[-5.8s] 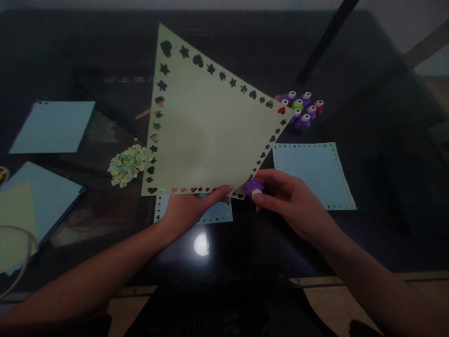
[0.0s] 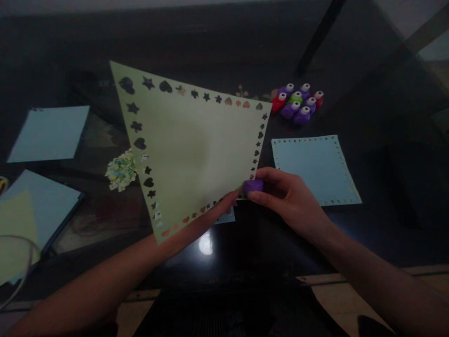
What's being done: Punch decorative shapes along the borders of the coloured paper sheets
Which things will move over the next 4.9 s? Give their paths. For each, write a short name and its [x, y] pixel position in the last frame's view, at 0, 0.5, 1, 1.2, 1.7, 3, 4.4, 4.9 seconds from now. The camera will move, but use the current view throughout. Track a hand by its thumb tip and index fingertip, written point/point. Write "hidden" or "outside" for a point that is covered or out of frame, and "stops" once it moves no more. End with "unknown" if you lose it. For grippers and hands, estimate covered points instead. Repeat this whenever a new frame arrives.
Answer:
green paper sheet with punched border: hidden [196, 151] [188, 148] [185, 147] [182, 146] hidden [201, 140] [223, 144]
purple craft punch: [253, 188] [253, 188] [254, 185] [256, 182] [268, 171] [276, 172] [308, 120] [330, 92]
right hand: [247, 196]/[246, 185] [246, 197]/[246, 182] [248, 195]/[246, 175] [251, 191]/[248, 172] [275, 163]/[257, 168] [279, 161]/[263, 164] [308, 120]/[304, 116] [331, 86]/[332, 83]

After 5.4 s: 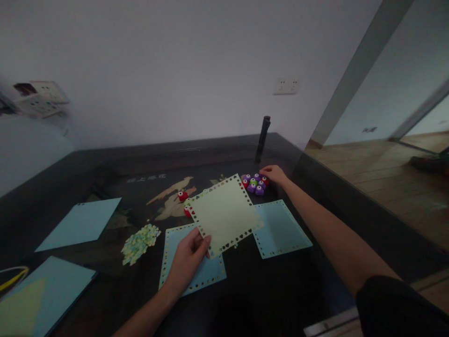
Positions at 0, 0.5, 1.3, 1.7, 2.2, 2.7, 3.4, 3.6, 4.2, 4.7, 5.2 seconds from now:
green paper sheet with punched border: [224, 213] [234, 219] [262, 217] [285, 211] [280, 219] [277, 223] [276, 226] [278, 226] [270, 228] stops
blue paper sheet with punched border: [193, 260] [193, 260] [193, 260] [193, 260] [193, 260] [193, 260] [193, 260] [193, 260] [193, 260] [183, 256] [183, 253]
left hand: [213, 236]/[214, 236] [218, 238]/[220, 236] [234, 224]/[238, 223] [257, 218]/[258, 219] [256, 228]/[249, 222] [252, 233]/[252, 218] [254, 236]/[252, 218] [256, 233]/[254, 215] [170, 230]/[174, 224] [183, 253]/[180, 225] [182, 251]/[179, 229]
right hand: [260, 168]/[262, 166] [255, 201]/[253, 204] [280, 213]/[282, 212] [298, 204]/[301, 201] [291, 210]/[291, 205] [288, 212]/[289, 209] [289, 217]/[287, 210] [289, 213]/[289, 208] [251, 220]/[249, 219] [209, 240]/[207, 217] [209, 238]/[208, 222]

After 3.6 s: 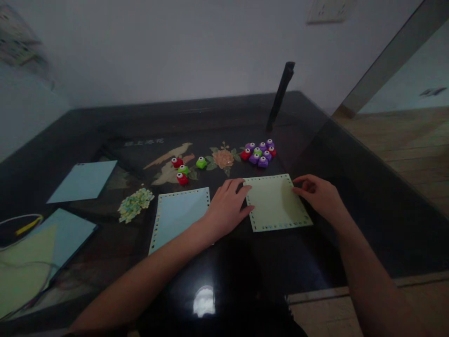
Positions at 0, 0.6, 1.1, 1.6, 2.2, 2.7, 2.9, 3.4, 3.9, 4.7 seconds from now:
green paper sheet with punched border: [276, 202] [263, 207] stops
blue paper sheet with punched border: [181, 217] [181, 217] [186, 218] [185, 218] [179, 214] [183, 194] [188, 185] [185, 182] [186, 183] [231, 177]
left hand: [250, 207]/[251, 189] [161, 196]/[166, 190] [175, 217]/[173, 191] [174, 216]/[172, 195] [165, 200]/[162, 192] [162, 196]/[165, 190] [169, 203]/[174, 202] [167, 203]/[174, 201] [169, 203]/[174, 202] [170, 197]/[174, 196]
right hand: [293, 189]/[294, 184] [246, 194]/[244, 192] [202, 208]/[202, 186] [202, 206]/[201, 191] [198, 201]/[199, 188] [196, 197]/[199, 200] [199, 188]/[203, 191] [195, 200]/[196, 195] [195, 203]/[195, 191] [233, 195]/[234, 186]

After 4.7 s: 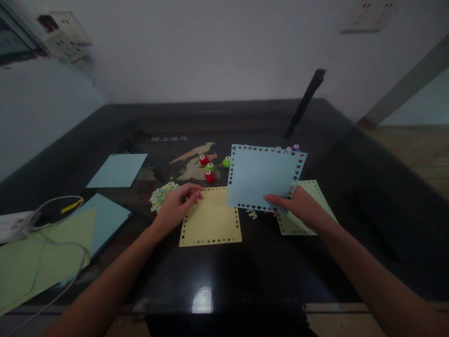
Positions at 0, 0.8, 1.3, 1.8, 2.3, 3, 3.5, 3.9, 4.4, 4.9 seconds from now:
blue paper sheet with punched border: [265, 178] [287, 169] [285, 170] [285, 171] [286, 171] [292, 168] [290, 169] [288, 170] [287, 171] [287, 175]
green craft punch: [210, 168] [210, 168] [211, 167] [215, 157] [244, 205] stops
left hand: [201, 192]/[203, 192] [198, 160]/[201, 158] [212, 166]/[210, 164] [218, 159]/[214, 159] [250, 206]/[248, 206] [253, 218]/[249, 205] stops
right hand: [265, 196]/[263, 188] [285, 187]/[282, 183] [285, 187]/[282, 184] [284, 188]/[280, 184] [282, 191]/[282, 183] [279, 194]/[281, 195] [281, 194]/[282, 197] [280, 195]/[280, 195] stops

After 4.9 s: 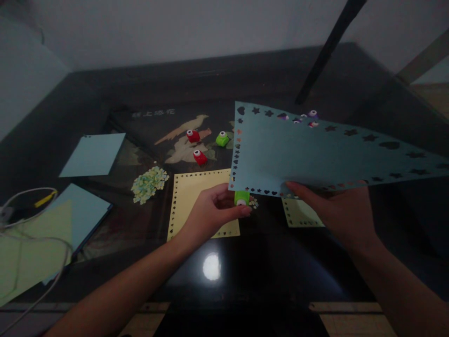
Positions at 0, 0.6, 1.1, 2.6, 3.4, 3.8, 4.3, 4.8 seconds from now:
left hand: [253, 210]/[249, 194] [252, 209]/[248, 195] [251, 208]/[246, 195] [248, 203]/[246, 188] [245, 198]/[243, 188] stops
right hand: [289, 182]/[289, 177] [290, 182]/[293, 179] [290, 183]/[295, 181] [283, 185]/[286, 178] [281, 185]/[283, 181] [280, 185]/[285, 184] stops

